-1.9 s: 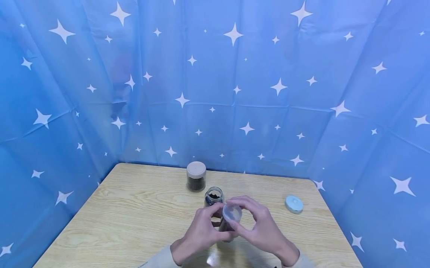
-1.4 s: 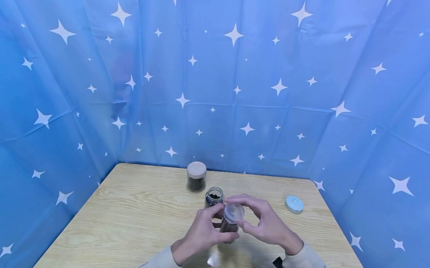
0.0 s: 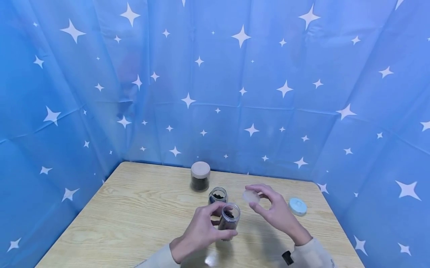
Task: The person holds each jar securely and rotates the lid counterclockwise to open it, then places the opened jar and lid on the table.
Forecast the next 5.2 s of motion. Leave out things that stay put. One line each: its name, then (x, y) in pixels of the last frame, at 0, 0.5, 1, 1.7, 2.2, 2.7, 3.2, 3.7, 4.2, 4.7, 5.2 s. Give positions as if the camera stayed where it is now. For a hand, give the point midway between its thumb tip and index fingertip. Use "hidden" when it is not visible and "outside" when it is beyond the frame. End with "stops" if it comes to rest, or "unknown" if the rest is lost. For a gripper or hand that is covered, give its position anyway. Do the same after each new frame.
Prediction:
narrow glass jar of dark tea: (229, 220) (227, 220) (224, 216) (225, 213) (221, 211) (211, 203) (201, 197) stops
small translucent lid: (251, 197) (268, 200) (276, 202) stops
left hand: (240, 221) (238, 220) (236, 217) (236, 215) (234, 212) (222, 203) (211, 196) (209, 195) (208, 195) (194, 194) (191, 182)
right hand: (253, 195) (269, 197) (277, 201) (278, 203) (276, 200) (275, 197) (275, 198) (274, 200) (271, 200) (266, 196) (264, 195)

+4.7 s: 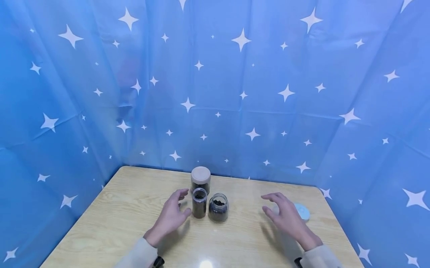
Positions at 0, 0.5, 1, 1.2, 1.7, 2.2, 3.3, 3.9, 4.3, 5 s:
wide jar of dark tea: (200, 185) (200, 185) (200, 185) (200, 185) (200, 185) (199, 186) (183, 188) (179, 182) (189, 185) (208, 202)
beige screw lid: (201, 174) (201, 174) (201, 174) (201, 174) (201, 174) (200, 175) (182, 176) (178, 169) (189, 172) (210, 186)
left hand: (194, 200) (191, 187) (195, 183) (196, 182) (202, 181) (204, 181) (188, 180) (185, 173) (196, 177) (218, 190)
right hand: (267, 202) (266, 202) (262, 200) (259, 199) (252, 198) (247, 200) (237, 199) (236, 196) (237, 194) (235, 190)

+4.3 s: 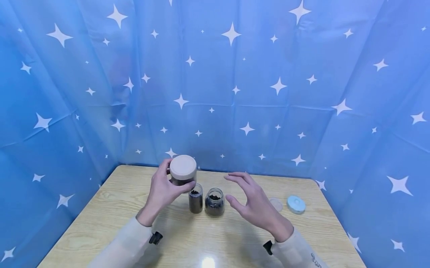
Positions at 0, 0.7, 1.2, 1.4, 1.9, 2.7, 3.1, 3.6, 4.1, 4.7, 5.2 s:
wide jar of dark tea: (183, 180) (203, 195) (218, 203) (219, 204) (221, 205) (223, 207) (223, 207) (223, 210) (226, 212) (229, 219) (227, 220)
beige screw lid: (183, 167) (203, 180) (221, 189) (223, 191) (227, 192) (229, 196) (229, 197) (230, 200) (233, 202) (235, 211) (233, 211)
left hand: (191, 172) (213, 183) (228, 195) (231, 198) (235, 200) (238, 204) (238, 207) (238, 210) (242, 212) (246, 219) (244, 217)
right hand: (231, 187) (229, 183) (223, 189) (224, 191) (228, 192) (222, 196) (223, 198) (223, 203) (225, 206) (229, 218) (227, 215)

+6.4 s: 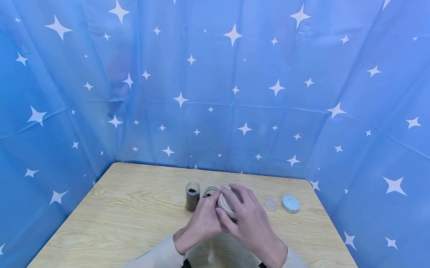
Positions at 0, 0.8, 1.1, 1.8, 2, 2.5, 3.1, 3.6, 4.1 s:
wide jar of dark tea: (224, 210) (225, 211) (224, 213) (227, 219) (227, 219) (225, 218) (220, 216) stops
beige screw lid: (230, 202) (231, 203) (232, 205) (233, 210) (234, 210) (232, 210) (227, 207) stops
right hand: (224, 199) (226, 200) (226, 204) (230, 216) (230, 216) (226, 211) (226, 204) stops

